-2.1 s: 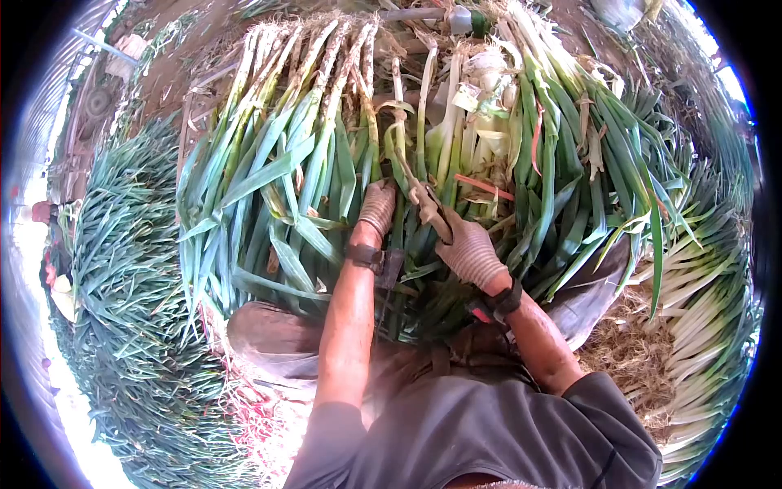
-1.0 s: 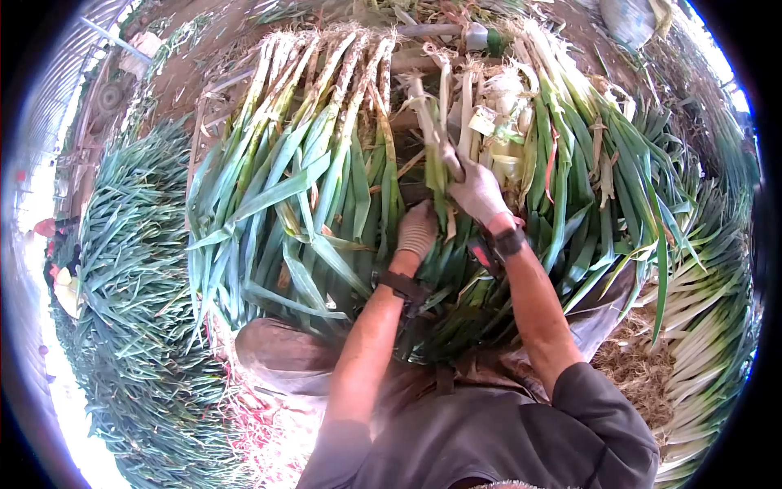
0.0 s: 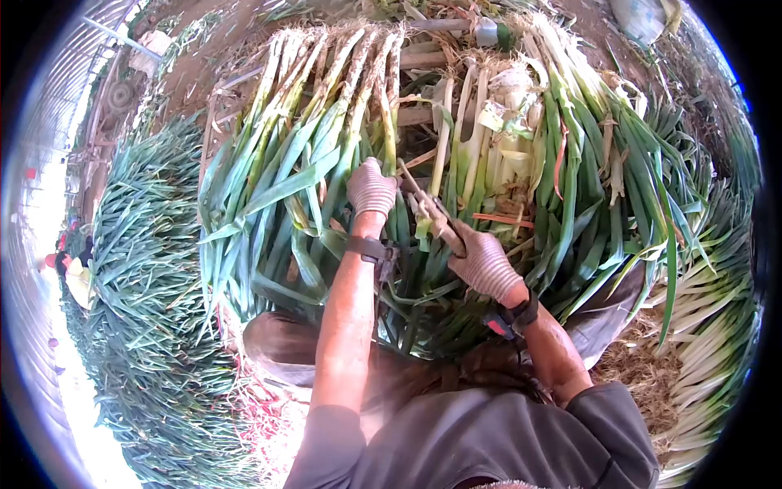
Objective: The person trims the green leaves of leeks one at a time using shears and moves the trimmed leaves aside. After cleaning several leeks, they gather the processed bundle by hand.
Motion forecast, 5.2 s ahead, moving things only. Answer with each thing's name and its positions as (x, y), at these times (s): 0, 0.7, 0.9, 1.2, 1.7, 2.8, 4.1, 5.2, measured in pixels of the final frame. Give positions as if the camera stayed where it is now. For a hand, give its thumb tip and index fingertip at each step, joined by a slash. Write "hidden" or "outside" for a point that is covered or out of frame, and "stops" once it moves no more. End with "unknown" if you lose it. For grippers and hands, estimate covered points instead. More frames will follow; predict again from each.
shears: (433, 215) (411, 133) (422, 136) (460, 171) (458, 269) (450, 154) (440, 203) (450, 124)
leek: (390, 153) (412, 172) (423, 180) (450, 186) (421, 182) (443, 181) hidden hidden
leek: hidden hidden hidden hidden hidden (392, 138) (411, 162) (441, 167)
left hand: (396, 179)/(376, 169) (410, 208)/(404, 200) (421, 224)/(417, 213) (448, 243)/(441, 231) (415, 202)/(414, 201) (440, 225)/(439, 212) (410, 199)/(397, 177) (443, 225)/(443, 199)
right hand: (454, 258)/(452, 228) (421, 160)/(427, 151) (430, 165)/(437, 157) (465, 204)/(470, 187) (474, 307)/(477, 276) (459, 195)/(463, 178) (451, 234)/(459, 216) (448, 153)/(458, 137)

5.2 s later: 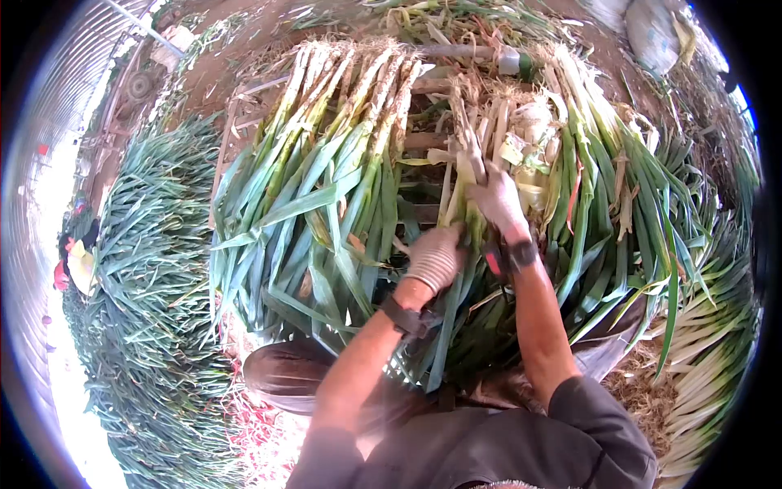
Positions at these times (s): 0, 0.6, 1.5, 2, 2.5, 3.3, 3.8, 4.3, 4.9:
shears: (472, 154) (454, 217) (457, 242) (453, 171) (453, 161) (454, 235) (472, 166) (425, 250) (470, 274)
leek: (386, 171) (391, 174) (433, 209) (433, 209) (432, 209) (425, 200) (454, 208) (464, 234) (464, 234)
leek: hidden hidden hidden hidden hidden hidden (389, 180) (383, 174) (427, 233)
left hand: (458, 253)/(460, 228) (393, 198)/(378, 196) (436, 243)/(427, 248) (436, 245)/(428, 248) (436, 244)/(424, 245) (433, 229)/(419, 231) (452, 251)/(444, 250) (395, 214)/(377, 199) (431, 281)/(420, 267)
right hand: (468, 183)/(478, 167) (452, 272)/(460, 240) (463, 281)/(471, 250) (455, 189)/(465, 188) (458, 185)/(466, 183) (460, 276)/(470, 252) (471, 194)/(478, 188) (447, 291)/(447, 258) (478, 326)/(485, 284)

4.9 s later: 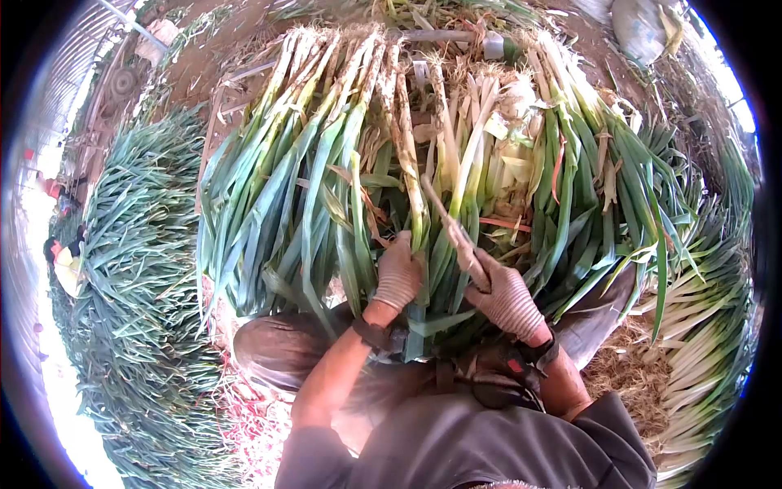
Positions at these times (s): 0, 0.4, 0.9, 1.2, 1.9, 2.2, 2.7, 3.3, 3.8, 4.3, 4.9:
shears: (459, 241) (443, 269) (426, 207) (414, 177) (404, 147) (474, 185) (460, 239) (449, 266) (439, 244) (417, 195) (415, 149)
leek: (415, 202) (400, 199) (397, 199) (394, 194) (401, 197) (441, 211) (463, 217) (463, 217) (463, 217) hidden hidden
leek: hidden (405, 182) (405, 182) hidden hidden hidden (416, 220) (414, 198) (395, 192) (393, 185) (400, 186)
left hand: (421, 251)/(409, 239) (406, 227)/(399, 228) (403, 227)/(398, 227) (401, 228)/(397, 228) (411, 233)/(408, 233) (440, 269)/(436, 257) (422, 241)/(416, 239) (424, 234)/(403, 214) (415, 233)/(392, 215) (416, 230)/(397, 212) (417, 230)/(409, 214)
right hand: (470, 292)/(475, 251) (462, 312)/(463, 276) (445, 244)/(447, 220) (426, 205)/(432, 189) (415, 168)/(424, 168) (479, 227)/(483, 195) (476, 277)/(483, 250) (460, 307)/(474, 276) (436, 285)/(464, 264) (410, 225)/(439, 213) (407, 174)/(429, 169)

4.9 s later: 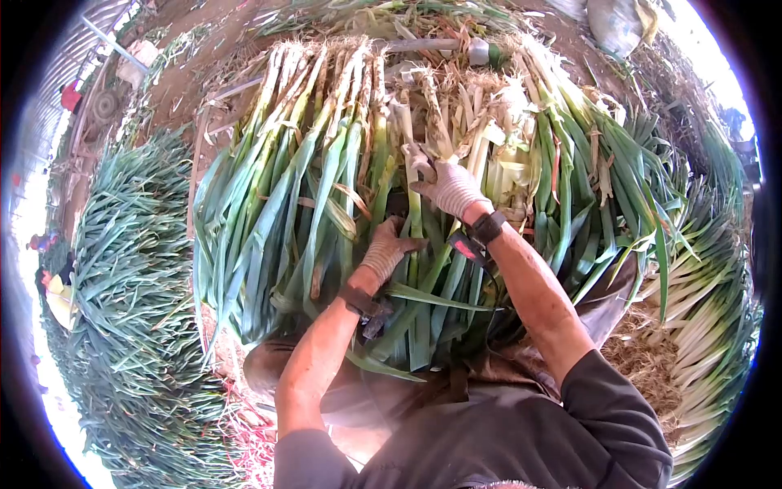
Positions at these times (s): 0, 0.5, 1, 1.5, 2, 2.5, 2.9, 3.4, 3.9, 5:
shears: (417, 160) (422, 139) (448, 142) (424, 185) (458, 189) (443, 231) (423, 188) (403, 142) (405, 128) (444, 182)
leek: (414, 198) (413, 194) (458, 208) hidden hidden hidden hidden hidden hidden hidden
thick leek: (380, 153) (380, 153) (380, 153) (381, 141) (407, 155) (395, 174) (392, 172) (391, 165) (397, 166) (458, 199)
left hand: (425, 241)/(414, 226) (424, 238)/(415, 224) (454, 262)/(450, 242) (383, 188)/(371, 178) (411, 191)/(408, 186) (403, 216)/(402, 209) (399, 213)/(401, 210) (400, 214)/(402, 215) (405, 214)/(404, 206) (458, 313)/(446, 302)
right hand: (411, 186)/(431, 179) (415, 163)/(437, 164) (439, 169)/(450, 161) (424, 220)/(442, 209) (457, 236)/(468, 210) (446, 275)/(464, 251) (422, 223)/(443, 209) (395, 165)/(417, 159) (403, 158)/(419, 156) (441, 223)/(455, 203)

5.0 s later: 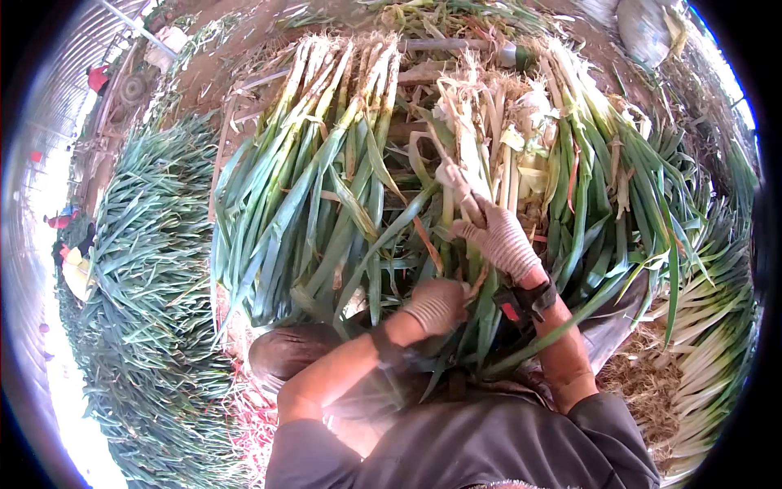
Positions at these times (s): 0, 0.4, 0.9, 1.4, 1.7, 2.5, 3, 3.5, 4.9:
shears: (457, 183) (435, 198) (447, 232) (426, 237) (418, 210) (401, 140) (422, 146) (418, 227) (418, 168)
thick leek: (472, 202) (455, 203) (455, 203) (455, 203) (455, 203) (455, 203) (455, 203) (455, 203) hidden
leek: (381, 141) (380, 138) (397, 183) (394, 197) (394, 194) (400, 187) (410, 192) (402, 185) hidden
thick leek: (332, 144) (332, 144) (332, 144) (332, 144) (332, 144) (332, 144) (332, 144) (347, 179) (378, 197)
left hand: (462, 315)/(452, 302) (376, 168)/(367, 160) (403, 222)/(382, 213) (400, 222)/(391, 225) (397, 223)/(397, 223) (400, 227)/(402, 228) (412, 236)/(403, 234) (355, 220)/(335, 202) (410, 237)/(380, 225)
right hand: (451, 224)/(467, 205) (433, 235)/(448, 221) (445, 278)/(459, 246) (427, 274)/(445, 256) (413, 238)/(433, 229) (390, 159)/(413, 158) (409, 170)/(430, 173) (413, 262)/(428, 243) (409, 194)/(429, 183)

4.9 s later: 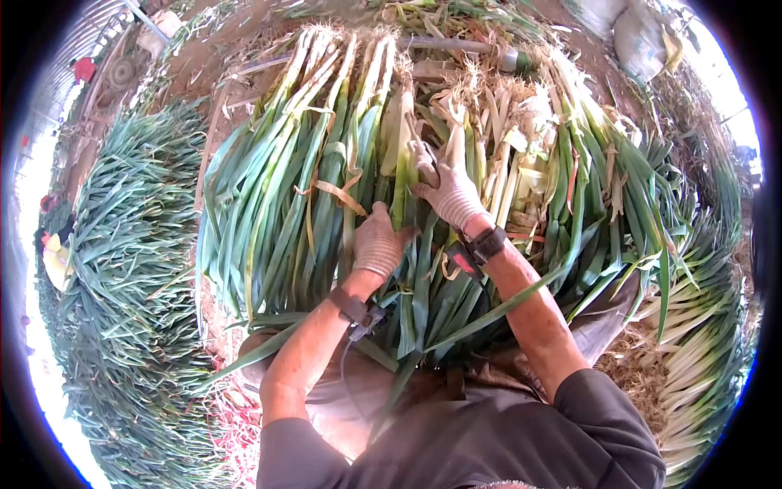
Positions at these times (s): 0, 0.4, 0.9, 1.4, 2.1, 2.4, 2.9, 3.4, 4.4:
shears: (424, 161) (417, 120) (429, 167) (419, 188) (424, 179) (434, 226) (410, 201) (408, 140) (409, 182)
thick leek: (402, 183) (405, 172) (402, 168) (458, 215) (416, 211) (416, 211) (416, 211) (416, 211) hidden
leek: hidden hidden hidden (373, 120) (370, 132) (381, 150) (371, 165) (378, 154) (423, 151)
left hand: (414, 231)/(383, 217) (415, 231)/(383, 217) (410, 223)/(383, 210) (455, 285)/(440, 261) (361, 156)/(356, 153) (365, 198)/(366, 192) (359, 220)/(357, 209) (365, 223)/(367, 210) (388, 215)/(376, 208)
right hand: (415, 187)/(434, 177) (405, 144)/(428, 146) (422, 195)/(439, 183) (421, 225)/(434, 203) (419, 212)/(438, 206) (432, 265)/(447, 244) (406, 236)/(425, 221) (397, 166)/(416, 158) (409, 218)/(424, 206)

